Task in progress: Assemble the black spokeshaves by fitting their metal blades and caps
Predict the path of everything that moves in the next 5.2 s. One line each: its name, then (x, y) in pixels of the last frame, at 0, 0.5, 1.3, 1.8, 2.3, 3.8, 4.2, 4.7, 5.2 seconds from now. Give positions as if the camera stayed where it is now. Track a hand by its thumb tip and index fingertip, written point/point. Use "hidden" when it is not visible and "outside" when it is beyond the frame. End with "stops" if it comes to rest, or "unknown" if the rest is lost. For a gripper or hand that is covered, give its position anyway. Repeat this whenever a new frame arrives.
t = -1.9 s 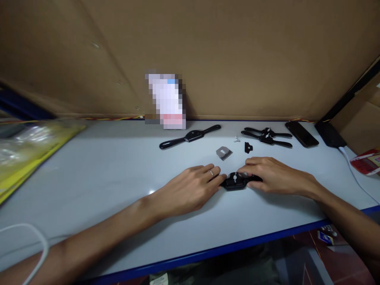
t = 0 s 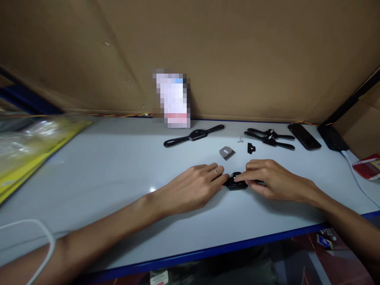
black spokeshave: (237, 183) (238, 182) (236, 182) (235, 181) (235, 181) (238, 180) (236, 179) (266, 177) (267, 146)
small black cap: (251, 148) (251, 148) (251, 148) (251, 148) (251, 148) (251, 148) (237, 151) stops
left hand: (221, 183)/(223, 182) (222, 183)/(225, 180) (221, 183)/(224, 182) (212, 180)/(221, 182) (208, 180)/(219, 183) (219, 180)/(224, 180) (218, 180)/(227, 177) (226, 184)/(226, 174) (198, 150)/(200, 137)
right hand: (248, 181)/(235, 184) (248, 174)/(246, 181) (235, 176)/(242, 177) (234, 175)/(240, 176) (234, 174)/(240, 176) (254, 151)/(251, 147) (236, 181)/(234, 172) (267, 182)/(266, 177) (269, 151)/(268, 145)

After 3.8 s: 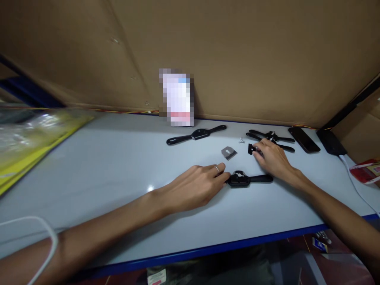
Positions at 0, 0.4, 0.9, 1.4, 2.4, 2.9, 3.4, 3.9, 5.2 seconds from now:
black spokeshave: (239, 180) (238, 179) (266, 178) (268, 148) (271, 152) stops
black spokeshave: (201, 134) (201, 134) (201, 134) (200, 133) (206, 154) (235, 190) (238, 189) stops
grey metal blade: (229, 153) (229, 153) (229, 153) (229, 153) (240, 154) (240, 154) (234, 161) (234, 161) (246, 170)
small black cap: (252, 149) (254, 159) stops
left hand: (220, 180)/(225, 180) (220, 179)/(228, 177) (227, 184)/(227, 174) (200, 149)/(202, 136) (209, 158)/(202, 162) (229, 198)/(230, 197) (226, 193)/(217, 189) stops
right hand: (255, 152)/(252, 148) (237, 181)/(235, 172) (267, 183)/(266, 178) (269, 152)/(269, 147) (246, 157)/(237, 155) (246, 155)/(238, 156) (250, 153)/(243, 152) (239, 164)/(235, 155) (247, 167)/(252, 172)

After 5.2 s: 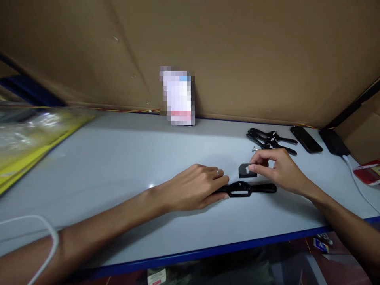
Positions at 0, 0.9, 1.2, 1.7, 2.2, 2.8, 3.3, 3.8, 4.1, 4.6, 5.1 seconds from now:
grey metal blade: (247, 170) (240, 184) (239, 185) (240, 186) (240, 186) (239, 185) (239, 185) (239, 185) (239, 185) (239, 185) hidden
small black cap: (256, 159) (256, 159) (256, 159) (256, 159) (256, 159) (256, 159) (255, 161) (262, 163) (255, 166) (240, 187) (240, 187)
right hand: (248, 167)/(253, 172) (243, 179)/(248, 185) (241, 181)/(247, 185) (242, 180)/(248, 184) (243, 180)/(248, 184) (259, 151)/(262, 159) (262, 163)/(253, 160) (262, 167)/(262, 168) (256, 165)/(254, 163) (243, 183)/(245, 186) (258, 153)/(255, 158)

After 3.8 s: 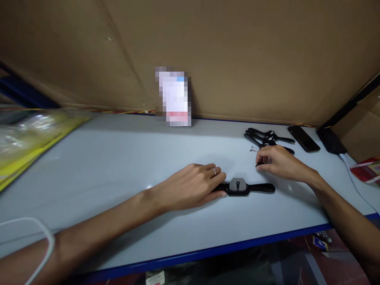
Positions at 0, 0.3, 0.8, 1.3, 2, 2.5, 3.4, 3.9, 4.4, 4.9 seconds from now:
small black cap: (259, 162) (252, 166) (237, 186) stops
silver thumb screw: (253, 149) (253, 149) (253, 149) (253, 149) (253, 149) (250, 154) (235, 178) stops
right hand: (260, 167)/(260, 168) (254, 164)/(251, 162) (241, 182)/(243, 186) (256, 152)/(253, 157) (258, 150)/(254, 154) (251, 154)/(250, 157) (235, 178)/(237, 184) (236, 179)/(236, 184) (237, 176)/(242, 182) (240, 174)/(243, 180)

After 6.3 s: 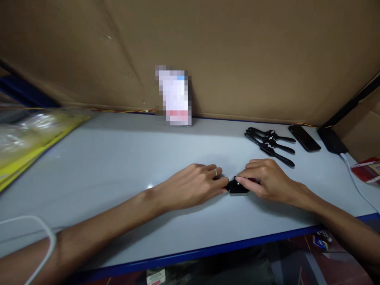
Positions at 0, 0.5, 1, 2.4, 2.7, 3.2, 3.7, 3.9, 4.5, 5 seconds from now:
left hand: (225, 188)/(218, 186) (225, 188)/(217, 187) (225, 188)/(218, 186) (226, 188)/(231, 177) (226, 188)/(230, 177) (225, 187)/(230, 178) (225, 187)/(229, 178) (226, 188)/(226, 178) (227, 187)/(219, 184) (226, 187)/(219, 184)
right hand: (238, 179)/(243, 189) (240, 178)/(247, 190) (238, 179)/(243, 191) (254, 186)/(245, 185) (254, 186)/(245, 185) (255, 185)/(245, 185) (255, 186)/(244, 184) (252, 183)/(244, 180) (249, 187)/(236, 190) (250, 179)/(239, 181)

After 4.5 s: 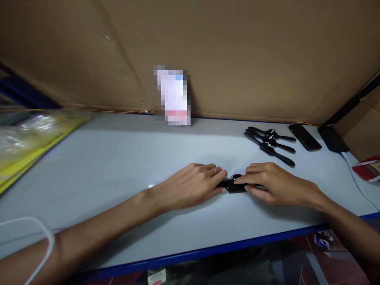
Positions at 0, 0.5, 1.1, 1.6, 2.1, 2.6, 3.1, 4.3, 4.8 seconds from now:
left hand: (226, 187)/(218, 183) (226, 187)/(218, 184) (224, 186)/(217, 186) (224, 187)/(226, 178) (224, 187)/(229, 177) (222, 184)/(220, 185) stops
right hand: (248, 187)/(236, 190) (250, 179)/(239, 181) (248, 181)/(242, 182) (255, 186)/(244, 182) (254, 185)/(246, 187) (255, 184)/(247, 187) (255, 184)/(247, 187) (236, 179)/(241, 180) (236, 179)/(241, 180)

